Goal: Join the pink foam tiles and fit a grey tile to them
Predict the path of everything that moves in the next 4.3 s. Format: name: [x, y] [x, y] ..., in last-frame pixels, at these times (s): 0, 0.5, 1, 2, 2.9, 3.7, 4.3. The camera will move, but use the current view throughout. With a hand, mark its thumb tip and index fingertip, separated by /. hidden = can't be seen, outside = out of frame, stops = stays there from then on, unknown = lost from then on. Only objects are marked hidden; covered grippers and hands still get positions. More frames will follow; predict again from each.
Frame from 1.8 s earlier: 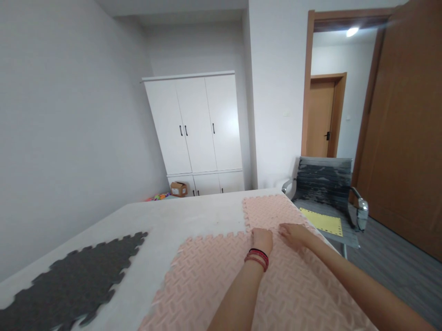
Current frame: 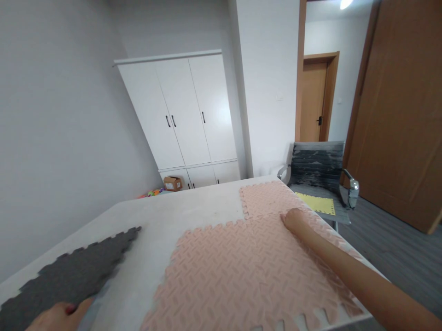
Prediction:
grey foam tile: hidden [195, 192] [220, 207] [220, 205] [219, 207] stops

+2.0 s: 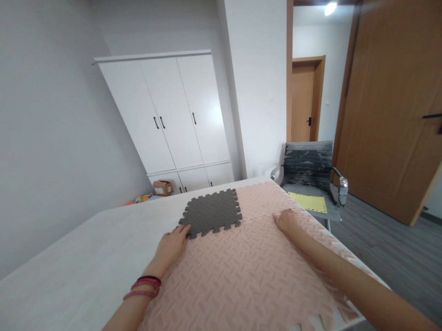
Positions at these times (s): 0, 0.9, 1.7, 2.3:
left hand: [184, 237]/[190, 227] [205, 244]/[207, 232] [201, 245]/[202, 235] [198, 245]/[187, 241]

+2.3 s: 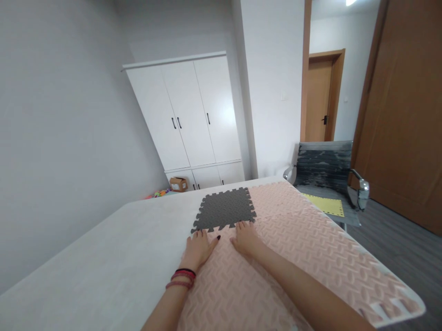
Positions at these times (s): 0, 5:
left hand: [217, 237]/[206, 233] [226, 230]/[215, 232]
right hand: [230, 238]/[236, 224] [244, 232]/[241, 224]

